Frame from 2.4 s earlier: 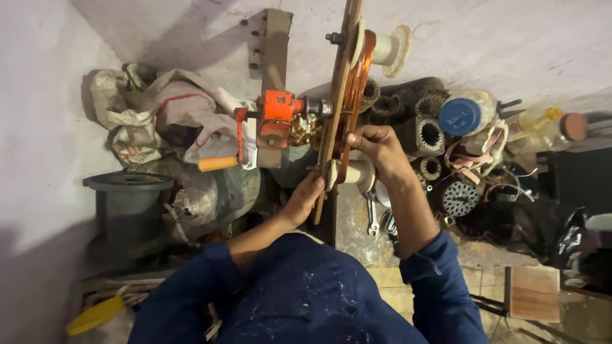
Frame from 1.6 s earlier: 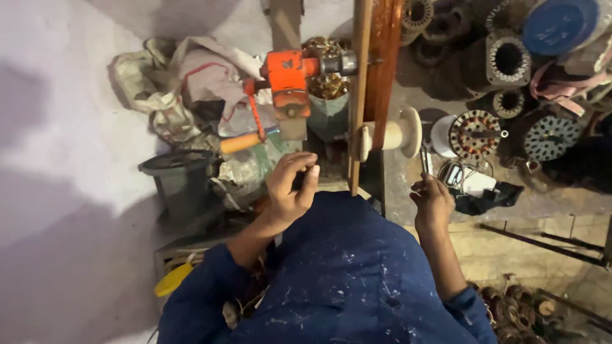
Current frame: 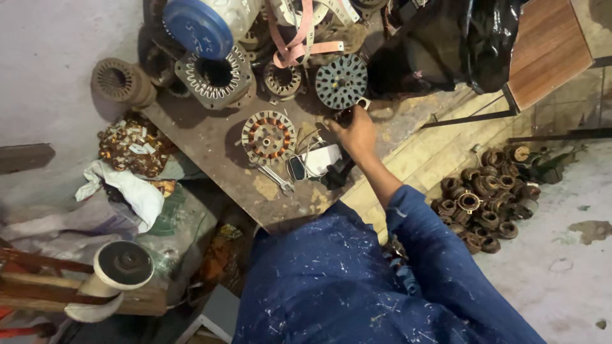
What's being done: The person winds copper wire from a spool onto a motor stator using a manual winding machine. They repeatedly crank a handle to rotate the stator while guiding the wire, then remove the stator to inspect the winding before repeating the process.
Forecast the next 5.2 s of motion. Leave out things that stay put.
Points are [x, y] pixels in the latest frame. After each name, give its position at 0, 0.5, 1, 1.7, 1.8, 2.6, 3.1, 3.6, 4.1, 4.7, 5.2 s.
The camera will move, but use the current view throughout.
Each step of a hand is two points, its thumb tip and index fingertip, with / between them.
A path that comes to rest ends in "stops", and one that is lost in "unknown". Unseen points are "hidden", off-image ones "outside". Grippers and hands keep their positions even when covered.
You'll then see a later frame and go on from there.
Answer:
small bundle of dark scrap copper wire: [343, 118] [333, 136] [244, 222] [243, 186] [248, 183] [252, 195] [248, 189] [253, 180] [238, 134] [139, 248] hidden
right hand: [330, 120]/[349, 111] [338, 145]/[336, 126] [259, 231]/[252, 214] [276, 204]/[281, 193] [273, 208]/[278, 200] [262, 199]/[260, 189] [262, 216]/[266, 208] [299, 188]/[297, 190] [347, 170]/[342, 169] [234, 253]/[236, 245] [50, 253]/[38, 245]

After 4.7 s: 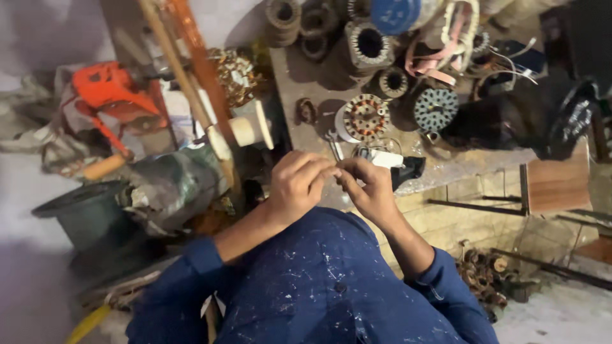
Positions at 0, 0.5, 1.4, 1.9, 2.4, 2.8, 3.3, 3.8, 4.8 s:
wooden winding arm with two white bobbins and copper coil: [186, 57] [186, 57] [186, 57] [186, 57] [185, 44] [193, 49] [181, 46] [187, 43] [198, 56]
left hand: [330, 168]/[331, 163] [193, 133]/[171, 113] [211, 98]/[205, 97] [235, 137]/[230, 134] [233, 117]/[208, 88] [236, 123]/[211, 92] [217, 107]/[199, 77] [221, 101]/[208, 95] [157, 110]/[91, 89]
right hand: [338, 172]/[340, 166] [239, 75]/[232, 65] [223, 100]/[221, 83] [220, 81]/[221, 86] [229, 75]/[235, 91] [237, 84]/[237, 87] [228, 95]/[226, 86] [235, 72]/[227, 82] [268, 135]/[242, 145]

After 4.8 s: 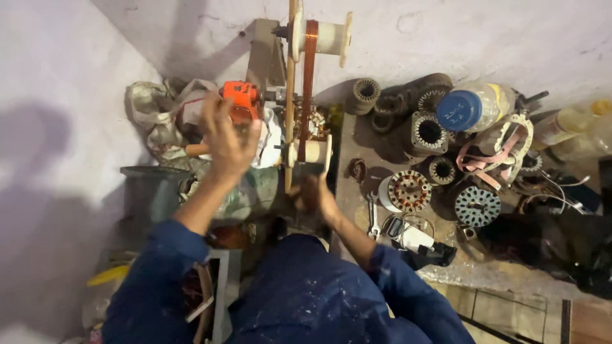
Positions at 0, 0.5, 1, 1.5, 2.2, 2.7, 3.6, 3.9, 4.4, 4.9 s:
wooden winding arm with two white bobbins and copper coil: [301, 96] [299, 94] [301, 101] [308, 91] [316, 89] [303, 92] [306, 96] [302, 95] [298, 93] [304, 87]
orange crank handle: [198, 149] [195, 144] [186, 151] [181, 106] [207, 70] [184, 143] [207, 106] [191, 142] [176, 45] [206, 112]
left hand: [257, 121]/[227, 93] [232, 150]/[204, 100] [213, 147]/[207, 102] [195, 135]/[204, 115] [229, 72]/[231, 69] [210, 147]/[205, 141] [232, 102]/[225, 96] [217, 146]/[209, 134] [198, 54]/[205, 19] [227, 108]/[218, 98]
right hand: [321, 172]/[295, 175] [321, 228]/[312, 228] [309, 248]/[301, 244] [301, 250]/[299, 236] [302, 253]/[299, 238] [300, 253]/[298, 236] [302, 258]/[299, 242] stops

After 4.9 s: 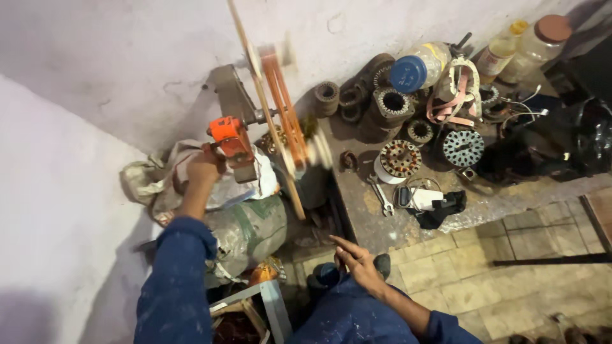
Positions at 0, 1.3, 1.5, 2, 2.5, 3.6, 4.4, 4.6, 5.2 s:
orange crank handle: [203, 164] [205, 172] [203, 191] [160, 115] [202, 155] hidden [162, 125] [164, 108] [203, 190]
left hand: [219, 154]/[208, 149] [225, 160]/[214, 162] [223, 186]/[214, 179] [182, 113]/[182, 93] [223, 144]/[215, 140] unknown

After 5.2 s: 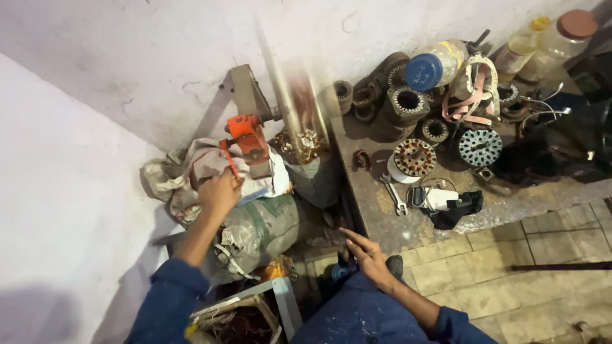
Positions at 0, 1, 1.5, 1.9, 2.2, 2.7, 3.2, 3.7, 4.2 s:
wooden winding arm with two white bobbins and copper coil: [295, 107] [294, 108] [297, 111] [298, 107] [298, 109] [299, 105] [297, 111] [302, 119] [297, 107]
orange crank handle: [218, 187] [221, 156] [191, 157] [188, 104] [220, 151] [201, 174] [186, 104] [218, 156] [221, 182]
left hand: [238, 181]/[230, 173] [238, 151]/[229, 147] [208, 147]/[199, 117] [206, 98]/[200, 82] [235, 143]/[225, 130] [219, 170]/[208, 138] [207, 102]/[196, 76] [236, 150]/[231, 143] [237, 175]/[228, 164]
right hand: [347, 244]/[340, 231] [350, 245]/[342, 233] [348, 243]/[342, 230] [349, 244]/[341, 232] [351, 244]/[343, 232] [349, 240]/[342, 227] [348, 238]/[342, 226] [343, 217]/[337, 205] [341, 207]/[333, 196]

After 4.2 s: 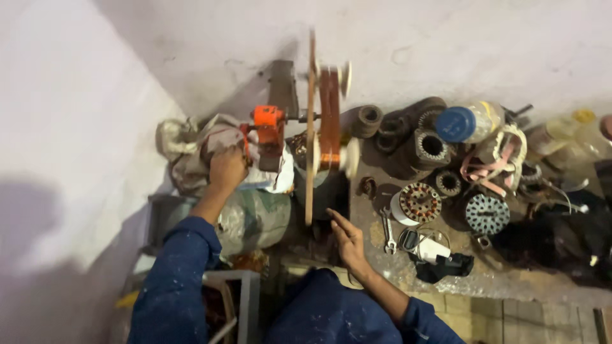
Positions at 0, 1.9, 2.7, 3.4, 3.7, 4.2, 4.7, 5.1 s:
small bundle of dark scrap copper wire: [367, 187] [375, 183] [403, 199] [396, 205] [412, 202] [426, 205] [398, 213] [389, 221]
right hand: [332, 224]/[329, 212] [375, 191]/[377, 188] [399, 225]/[406, 218] [395, 230]/[400, 223] [411, 225]/[415, 219] [438, 228]/[437, 222] [425, 224]/[428, 217] [468, 215]/[463, 216]

